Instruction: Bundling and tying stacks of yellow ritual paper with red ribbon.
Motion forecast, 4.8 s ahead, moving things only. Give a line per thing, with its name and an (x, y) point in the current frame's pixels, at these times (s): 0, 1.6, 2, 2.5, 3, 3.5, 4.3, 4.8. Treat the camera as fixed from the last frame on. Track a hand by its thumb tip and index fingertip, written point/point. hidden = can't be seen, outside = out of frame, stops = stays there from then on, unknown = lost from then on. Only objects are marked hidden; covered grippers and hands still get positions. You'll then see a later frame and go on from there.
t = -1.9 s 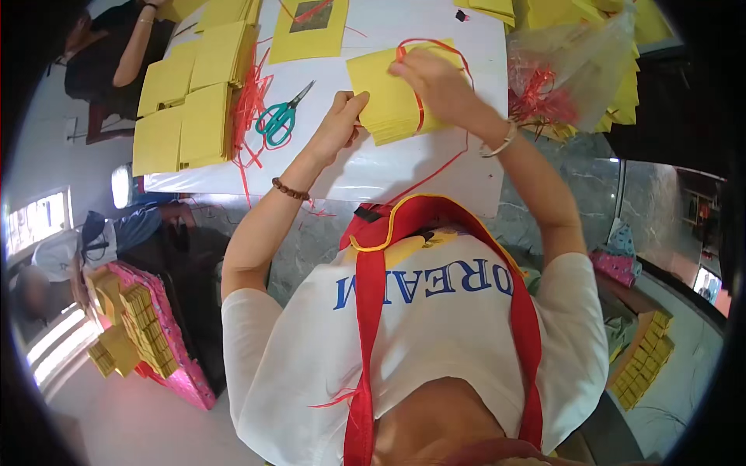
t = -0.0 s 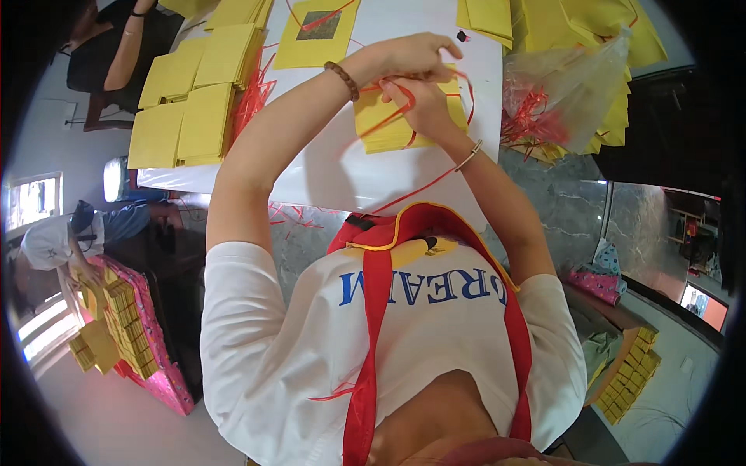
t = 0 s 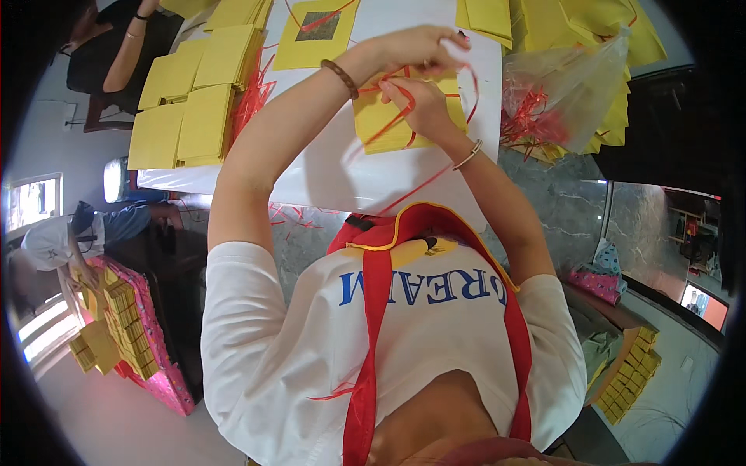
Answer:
left hand: (457, 67)/(464, 57) (390, 85)/(395, 60) (401, 86)/(397, 79) (401, 75)/(399, 86) (396, 74)/(392, 86) (377, 79)/(382, 70) (389, 82)/(387, 77) (404, 77)/(396, 73)
right hand: (386, 88)/(386, 86) (407, 68)/(399, 75) (433, 47)/(417, 51) (414, 97)/(423, 92) (444, 89)/(445, 92) (480, 97)/(485, 110) (481, 90)/(481, 100) (477, 93)/(475, 98)

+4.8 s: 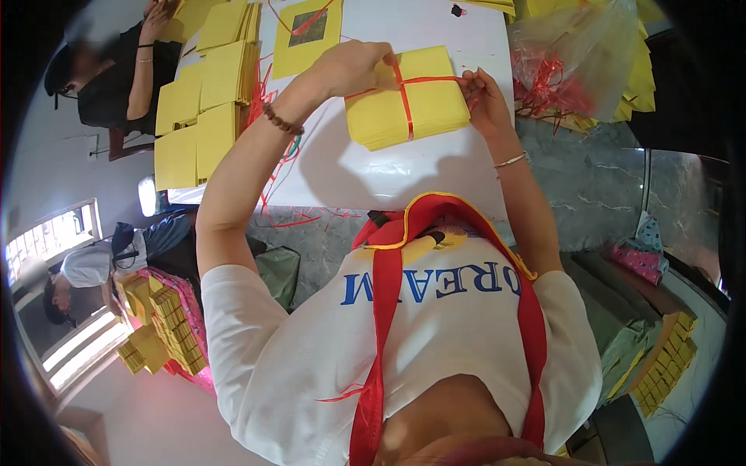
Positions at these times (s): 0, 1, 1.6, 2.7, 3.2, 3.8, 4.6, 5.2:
red tying ribbon: (402, 82) (419, 79) (421, 79) (406, 84) (410, 82) (411, 94) (409, 80) (407, 75)
left hand: (392, 69)/(385, 65) (409, 75)/(404, 81) (412, 73)/(409, 82) (431, 60)/(435, 57) (414, 65)/(412, 64) (419, 75)/(417, 75) (422, 64)/(423, 64) (409, 56)/(403, 52)
right hand: (481, 71)/(479, 77) (491, 67)/(491, 82) (484, 77)/(472, 90) (432, 80)/(429, 78) (434, 77)/(430, 75) (432, 79)/(436, 77) (434, 65)/(437, 61) (452, 84)/(456, 78)

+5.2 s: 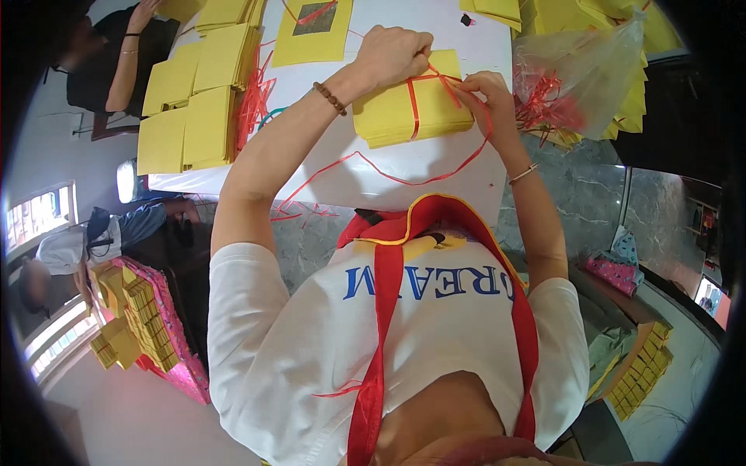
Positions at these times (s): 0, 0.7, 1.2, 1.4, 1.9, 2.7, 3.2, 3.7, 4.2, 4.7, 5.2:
teal-handled scissors: (274, 115) (290, 115) (272, 112) (316, 136) (453, 150) (307, 88) (291, 96) stops
red ribbon offcut: hidden hidden hidden hidden hidden (380, 163) (361, 172) (308, 153) (262, 119) (254, 128) (254, 128)
left hand: (420, 59)/(414, 55) (282, 131)/(278, 115) (274, 123)/(272, 106) (331, 150)/(334, 118) (454, 175)/(462, 157) (305, 95)/(304, 78) (347, 172)/(350, 138) (317, 151)/(311, 134) (259, 113)/(240, 91) (346, 80)/(371, 71) (381, 66)/(372, 59)
right hand: (459, 91)/(464, 87) (500, 117)/(491, 102) (486, 125)/(478, 113) (488, 130)/(478, 125) (498, 132)/(489, 139) (416, 183)/(417, 181) (359, 164)/(360, 171) (302, 127)/(295, 127) (365, 131)/(349, 118) (482, 90)/(457, 80) (470, 80)/(476, 66)

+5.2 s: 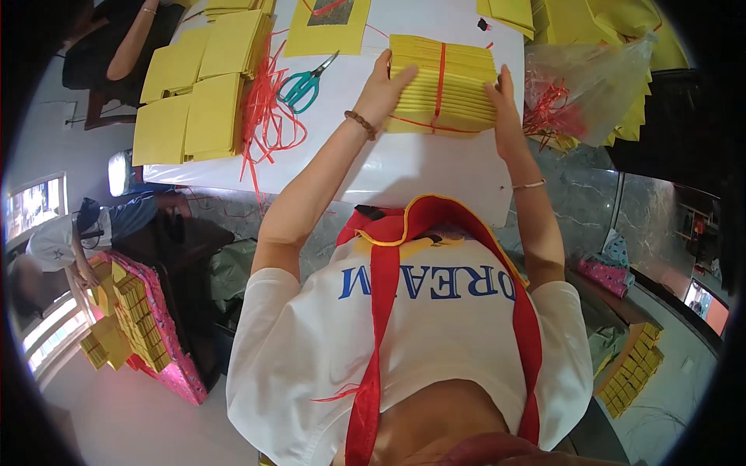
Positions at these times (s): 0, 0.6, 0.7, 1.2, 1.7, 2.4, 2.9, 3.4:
left hand: (407, 61)/(394, 52) (387, 69)/(385, 61) (389, 78)/(388, 69) (385, 88)/(388, 77) (378, 70)/(374, 58) (420, 65)/(398, 35) (390, 43)/(389, 38) (371, 43)/(394, 43)
right hand: (492, 83)/(496, 69) (482, 84)/(493, 66) (485, 89)/(490, 75) (488, 90)/(483, 82) (496, 78)/(495, 70) (471, 85)/(478, 60) (488, 79)/(492, 63) (483, 81)/(486, 70)

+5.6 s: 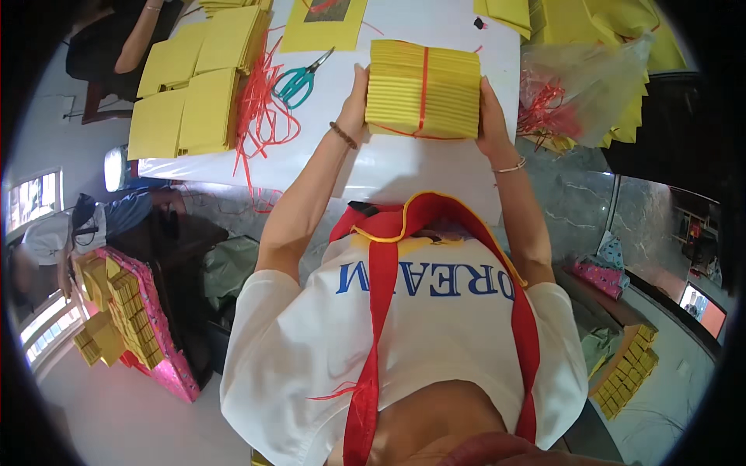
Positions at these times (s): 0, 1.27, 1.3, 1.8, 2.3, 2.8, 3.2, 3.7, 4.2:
stack of yellow ritual paper: (423, 90) (421, 89) (423, 88) (450, 93) (511, 43) (506, 36) stops
red tying ribbon: (424, 72) (429, 77) (432, 76) (464, 76) (528, 27) (520, 18) stops
left hand: (360, 66)/(385, 66) (360, 71)/(389, 74) (361, 70)/(390, 73) (384, 63)/(409, 62) (462, 4)/(483, 19) (419, 24)/(427, 32) (247, 92)/(249, 83) (328, 35)/(333, 28) outside
right hand: (486, 79)/(461, 73) (463, 103)/(469, 81) (464, 104)/(475, 79) (513, 97)/(489, 85) (561, 49)/(539, 36) (552, 85)/(542, 75) (531, 111)/(536, 106) (503, 116)/(518, 109) (491, 117)/(508, 111)

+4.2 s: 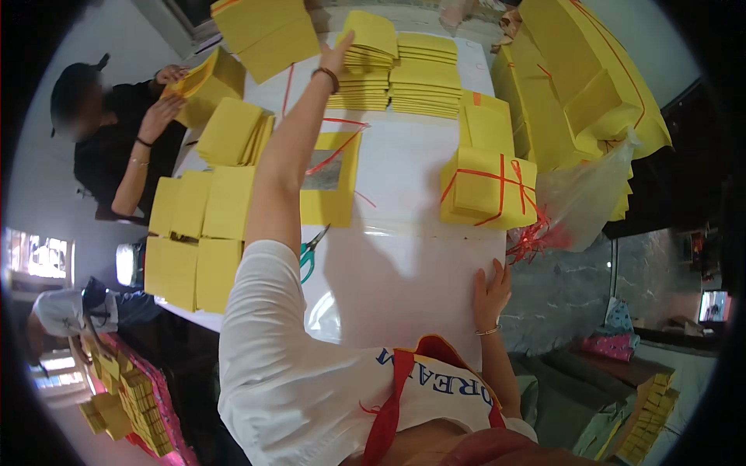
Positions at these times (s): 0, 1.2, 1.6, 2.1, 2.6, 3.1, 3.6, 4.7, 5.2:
untied stack of yellow ritual paper: (368, 42) (354, 36) (407, 233) (414, 269) (416, 280) (416, 294) (415, 290) (396, 321) (397, 291)
left hand: (351, 35)/(329, 40) (327, 45)/(339, 42) (379, 254)/(374, 214) (390, 321)/(387, 260) (395, 336)/(359, 246) (401, 344)/(370, 254) (402, 336)/(372, 259) (384, 322)/(392, 256) (370, 301)/(333, 234)
right hand: (482, 273)/(499, 261) (482, 277)/(505, 264) (447, 250)/(450, 214) (407, 317)/(434, 260) (412, 312)/(440, 263) (413, 328)/(451, 266) (413, 327)/(442, 268) (445, 298)/(445, 255) (423, 325)/(456, 259)

